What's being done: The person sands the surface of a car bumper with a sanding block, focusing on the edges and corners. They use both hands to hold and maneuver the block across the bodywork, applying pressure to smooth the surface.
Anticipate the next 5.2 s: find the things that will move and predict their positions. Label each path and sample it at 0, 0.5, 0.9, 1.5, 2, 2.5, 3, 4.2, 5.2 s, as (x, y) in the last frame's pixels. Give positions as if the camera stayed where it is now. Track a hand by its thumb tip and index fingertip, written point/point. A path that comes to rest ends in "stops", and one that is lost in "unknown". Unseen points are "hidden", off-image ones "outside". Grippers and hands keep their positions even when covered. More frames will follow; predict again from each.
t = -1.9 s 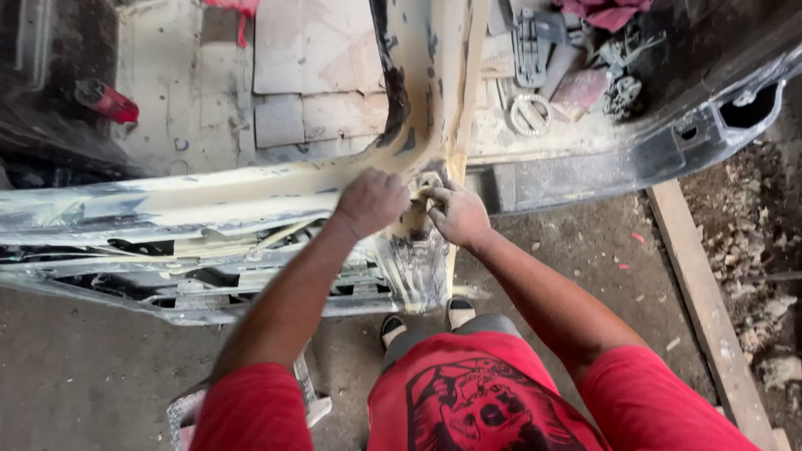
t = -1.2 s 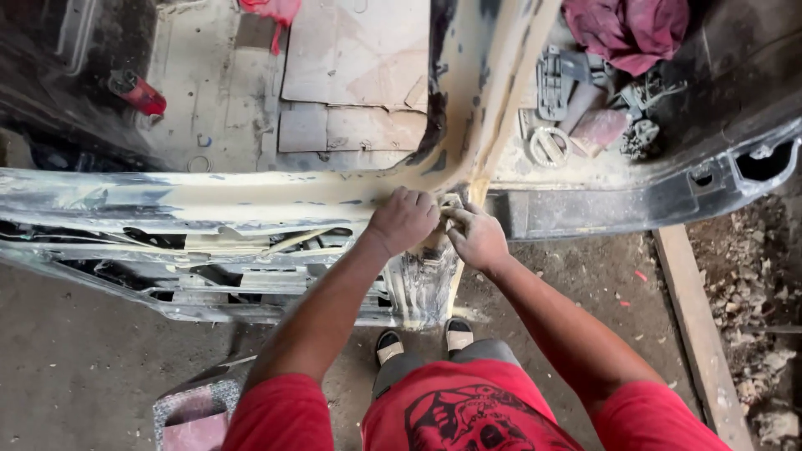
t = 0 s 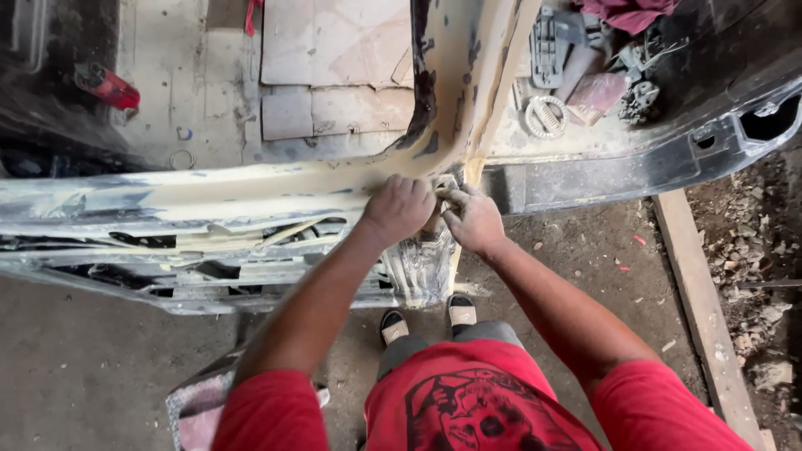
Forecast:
reddish folded sandpaper: (424, 195) (378, 183) (429, 211) (456, 196) (419, 210) (415, 210) (416, 211) (431, 190) (435, 190)
dusty off-white rag: (446, 198) (440, 201) (443, 230) (416, 245) (379, 178) (379, 167) (383, 171) (390, 159) (392, 158)
left hand: (419, 199)/(412, 205) (383, 182)/(375, 182) (427, 218)/(422, 206) (416, 250)/(415, 239) (373, 163)/(363, 157) (374, 149)/(360, 143) (378, 148)/(364, 141) (392, 148)/(375, 143) (390, 144)/(373, 143)
right hand: (448, 211)/(441, 194) (447, 206)/(439, 200) (437, 210)/(430, 209) (458, 202)/(461, 188) (430, 189)/(440, 185) (425, 191)/(437, 187) (429, 193)/(436, 185) (439, 173)/(443, 175) (438, 182)/(441, 183)

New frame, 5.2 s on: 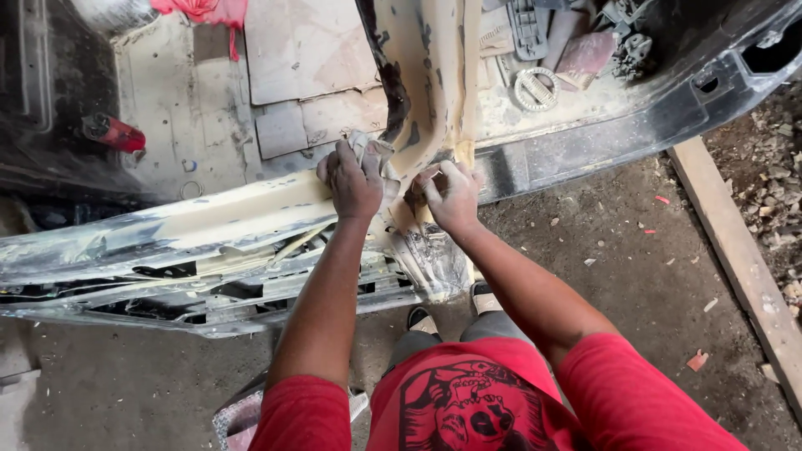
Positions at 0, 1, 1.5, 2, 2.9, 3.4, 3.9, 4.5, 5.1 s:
reddish folded sandpaper: (422, 187) (408, 209) (405, 210) (415, 192) (415, 194) (406, 212) (406, 211) (412, 201) (420, 184)
right hand: (424, 178)/(428, 178) (414, 197)/(419, 195) (413, 198)/(415, 191) (416, 183)/(422, 183) (422, 187)/(427, 183) (417, 195)/(423, 192) (417, 200)/(420, 198) (420, 192)/(424, 192) (429, 166)/(430, 150)

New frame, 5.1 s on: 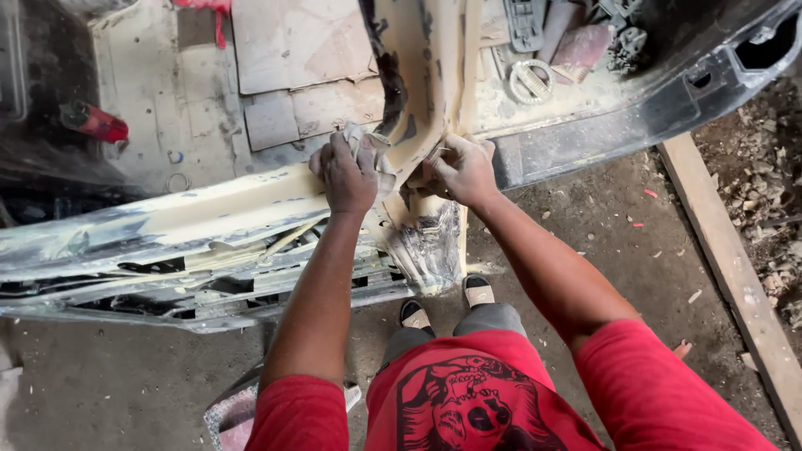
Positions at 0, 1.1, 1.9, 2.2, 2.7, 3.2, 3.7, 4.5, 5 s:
reddish folded sandpaper: (422, 177) (405, 205) (414, 184) (416, 190) (426, 182) (402, 206) (396, 210) (404, 209) (398, 204)
dusty off-white rag: (370, 157) (375, 160) (371, 154) (376, 159) (374, 157) (341, 168) (347, 172) (350, 173) (340, 158)
left hand: (370, 145)/(354, 143) (371, 145)/(348, 135) (371, 146)/(351, 138) (372, 147)/(355, 141) (372, 144)/(353, 138) (324, 155)/(311, 151) (338, 154)/(323, 151) (339, 156)/(326, 156) (338, 152)/(325, 142)
right hand: (431, 159)/(433, 142) (415, 189)/(421, 187) (426, 170)/(431, 166) (418, 181)/(422, 177) (444, 160)/(447, 170) (405, 188)/(418, 189) (397, 192)/(409, 185) (408, 191)/(422, 191) (402, 194)/(417, 183)

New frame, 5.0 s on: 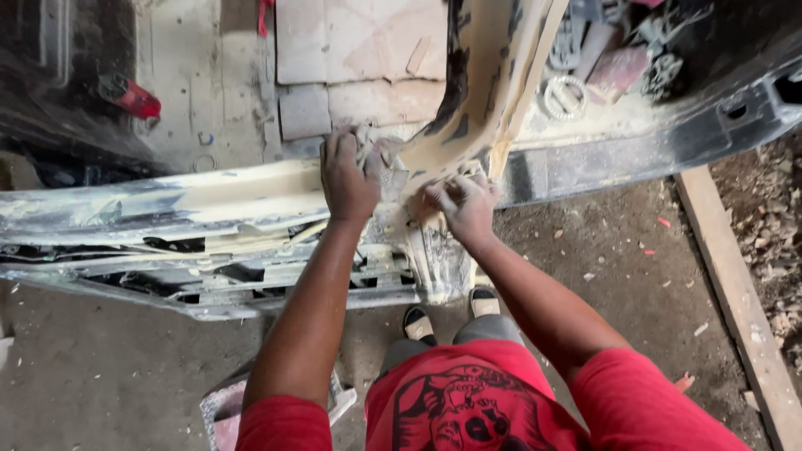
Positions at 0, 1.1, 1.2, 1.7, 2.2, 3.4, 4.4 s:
reddish folded sandpaper: (422, 202) (439, 196) (440, 193) (439, 198) (444, 194) (429, 195) (396, 208)
dusty off-white rag: (375, 149) (311, 206) (386, 189) (240, 215) (402, 177) (196, 208) (379, 199)
left hand: (374, 143)/(362, 132) (315, 203)/(318, 188) (393, 197)/(395, 194) (250, 215)/(244, 208) (434, 210)/(411, 166) (215, 215)/(201, 195) (383, 193)/(400, 187)
right hand: (428, 192)/(443, 182) (446, 186)/(446, 179) (443, 182)/(446, 176) (444, 183)/(445, 176) (451, 174)/(450, 171) (446, 179)/(446, 175) (387, 230)/(388, 185)

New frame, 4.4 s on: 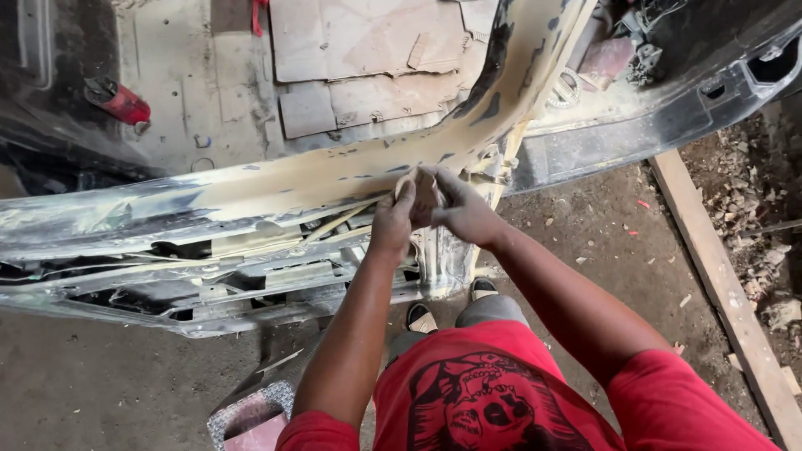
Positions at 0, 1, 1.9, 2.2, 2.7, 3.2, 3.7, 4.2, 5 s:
reddish folded sandpaper: (424, 197) (442, 172) (442, 167) (425, 165) (427, 167) (435, 178) (436, 178) (443, 171) (448, 171)
dusty off-white rag: (403, 190) (483, 170) (477, 166) (476, 164) (480, 167) (478, 168) (479, 169) stops
left hand: (408, 184)/(422, 178) (447, 166)/(432, 165) (455, 164)/(430, 164) (433, 165)/(418, 166) (425, 169)/(418, 173) (436, 176)/(438, 167) (442, 179)/(421, 181) (445, 168)/(427, 177) (444, 169)/(435, 172)
right hand: (420, 217)/(416, 174) (488, 185)/(482, 174) (486, 185)/(477, 173) (479, 181)/(475, 173) (489, 183)/(481, 173) stops

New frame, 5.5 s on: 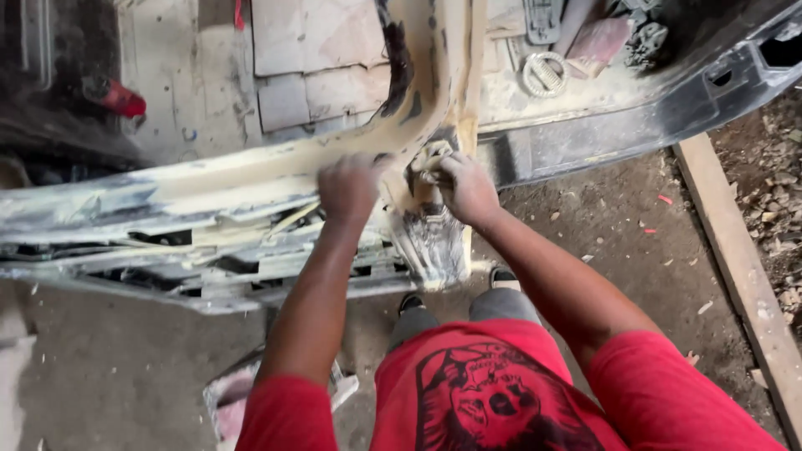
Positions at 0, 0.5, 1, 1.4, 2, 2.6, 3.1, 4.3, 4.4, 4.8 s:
reddish folded sandpaper: (378, 164) (395, 197) (392, 195) (390, 183) stops
dusty off-white rag: (432, 164) (427, 214) (423, 215) (422, 217) (424, 219) hidden hidden hidden hidden hidden
left hand: (384, 161)/(365, 169) (389, 203)/(382, 199) (400, 199)/(394, 188) (400, 177)/(389, 181) (400, 175)/(390, 179) (400, 180)/(391, 180) (400, 181)/(394, 181) stops
right hand: (438, 179)/(429, 172) (411, 184)/(408, 199) (410, 194)/(408, 191) (413, 174)/(403, 178) (412, 176)/(401, 182) stops

